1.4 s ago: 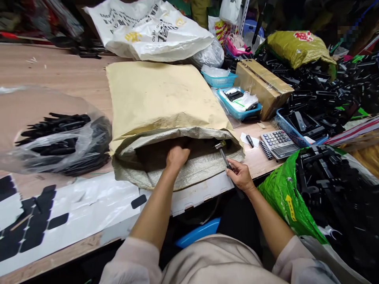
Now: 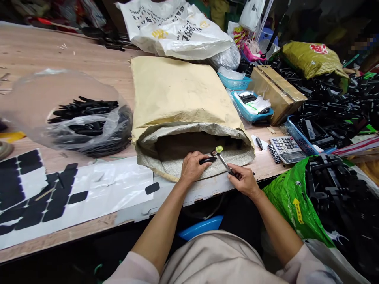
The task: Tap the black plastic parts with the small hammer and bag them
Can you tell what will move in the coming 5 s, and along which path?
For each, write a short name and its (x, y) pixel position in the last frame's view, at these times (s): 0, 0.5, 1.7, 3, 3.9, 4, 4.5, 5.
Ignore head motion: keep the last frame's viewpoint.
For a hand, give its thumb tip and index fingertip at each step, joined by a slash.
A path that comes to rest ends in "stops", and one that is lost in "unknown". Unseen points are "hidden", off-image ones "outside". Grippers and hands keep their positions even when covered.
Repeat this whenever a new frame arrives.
small hammer: (226, 165) (236, 161) (241, 160) (226, 169) (234, 164) (235, 164) (235, 164) (241, 162)
black plastic part: (207, 160) (212, 191) hidden hidden hidden hidden hidden hidden
black plastic part: hidden hidden hidden (208, 159) (212, 161) (211, 160) (217, 212) hidden
left hand: (210, 162)/(209, 158) (215, 195)/(215, 188) (215, 144)/(212, 143) (210, 162)/(210, 158) (207, 162)/(209, 162) (207, 161)/(209, 161) (212, 216)/(216, 212) (223, 205)/(224, 202)
right hand: (229, 175)/(225, 164) (236, 167)/(234, 157) (239, 165)/(238, 155) (229, 180)/(225, 167) (234, 172)/(232, 161) (234, 172)/(232, 160) (234, 171)/(232, 160) (239, 167)/(238, 157)

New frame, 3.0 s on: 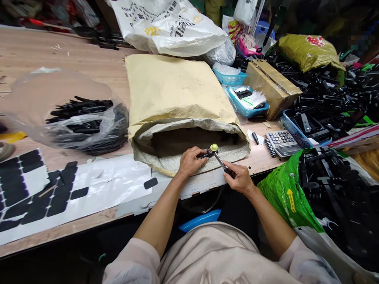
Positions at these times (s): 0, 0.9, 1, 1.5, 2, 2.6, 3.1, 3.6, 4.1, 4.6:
small hammer: (221, 163) (230, 158) (231, 158) (231, 159) (237, 157) (237, 158) (235, 156) (230, 157) (223, 164) (222, 162)
black plastic part: (204, 155) (208, 156) (208, 156) (215, 205) hidden hidden hidden hidden hidden hidden
black plastic part: hidden hidden hidden hidden hidden (221, 138) (205, 151) (204, 155) stops
left hand: (207, 158)/(207, 153) (204, 157)/(206, 158) (204, 156)/(206, 156) (209, 209)/(214, 205) (219, 198)/(221, 195) (221, 142)/(221, 137) (202, 156)/(202, 149) (205, 158)/(206, 153) stops
right hand: (225, 173)/(220, 161) (230, 166)/(228, 155) (230, 166)/(228, 155) (230, 166)/(228, 155) (235, 161)/(234, 151) (234, 160)/(233, 151) (233, 161)/(232, 152) (230, 164)/(229, 154) (225, 172)/(221, 161) (222, 171)/(220, 159)

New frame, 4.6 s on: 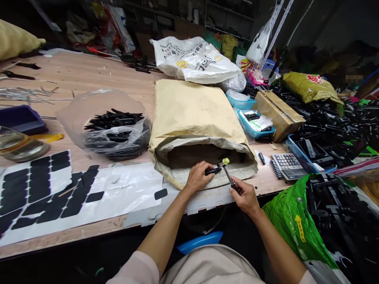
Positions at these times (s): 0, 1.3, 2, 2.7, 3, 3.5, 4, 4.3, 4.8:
small hammer: (231, 179) (242, 173) (242, 173) (243, 172) (243, 171) (243, 171) (236, 177) (232, 179) (234, 176)
black plastic part: hidden hidden hidden hidden (227, 156) (214, 168) stops
left hand: (212, 173)/(213, 170) (213, 173)/(213, 169) (202, 224)/(200, 224) unknown
right hand: (231, 189)/(228, 176) (241, 176)/(239, 167) (240, 176)/(239, 167) (242, 175)/(241, 166) (241, 175)/(240, 166) (241, 175)/(240, 167) (236, 186)/(234, 174) (233, 188)/(230, 177) (234, 184)/(231, 173)

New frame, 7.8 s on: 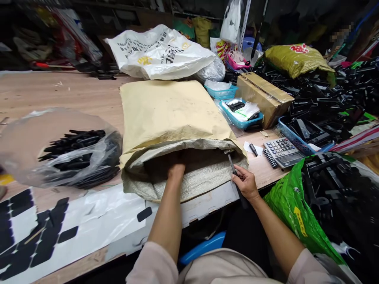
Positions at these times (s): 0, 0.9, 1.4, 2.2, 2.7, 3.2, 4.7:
small hammer: (234, 171) (222, 181) (216, 185) (231, 173) (230, 174) (230, 174) (215, 185)
black plastic part: hidden (203, 173) (201, 173) (211, 230) hidden hidden hidden
right hand: (232, 176)/(230, 165) (225, 192)/(219, 178) (220, 193)/(214, 181) (230, 180)/(227, 169) (229, 180)/(227, 170) (229, 179)/(226, 169) (220, 195)/(214, 182)

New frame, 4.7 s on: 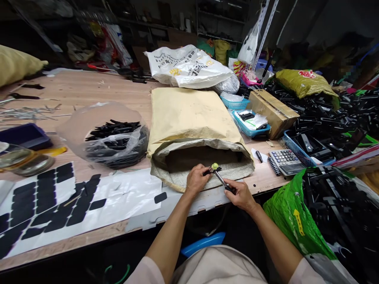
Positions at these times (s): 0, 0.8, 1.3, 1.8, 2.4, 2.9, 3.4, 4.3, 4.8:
small hammer: (223, 181) (237, 174) (245, 173) (244, 172) (238, 174) (229, 179) (228, 174) (236, 173) (241, 170)
black plastic part: (210, 170) (217, 223) hidden hidden hidden hidden hidden hidden hidden
left hand: (211, 173)/(213, 169) (213, 225)/(216, 221) (234, 219)/(235, 222) (233, 166)/(231, 164) (212, 173)/(212, 169) (211, 173)/(212, 169) (211, 173)/(211, 169) (207, 230)/(209, 220) unknown
right hand: (227, 190)/(222, 179) (235, 180)/(233, 170) (242, 177)/(241, 167) (242, 176)/(243, 167) (237, 181)/(236, 171) (230, 188)/(227, 177) (229, 183)/(226, 172) (234, 176)/(232, 168) (239, 172)/(238, 164)

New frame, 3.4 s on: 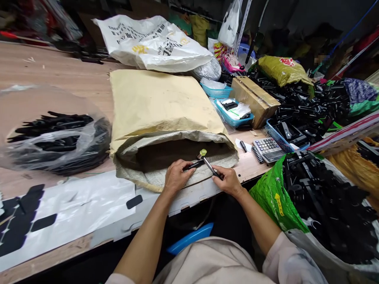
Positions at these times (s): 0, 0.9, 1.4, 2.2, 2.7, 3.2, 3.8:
small hammer: (211, 168) (220, 166) (225, 162) (222, 164) (211, 170) (207, 175) (218, 165)
black plastic part: hidden hidden hidden (191, 165) (192, 164) (189, 166) (200, 190)
left hand: (194, 168)/(193, 164) (193, 225)/(195, 215) unknown
right hand: (213, 177)/(209, 166) (218, 169)/(216, 161) (223, 165)/(222, 157) (220, 167)/(218, 159) (214, 180)/(210, 168) (210, 183)/(205, 172) (217, 171)/(214, 162)

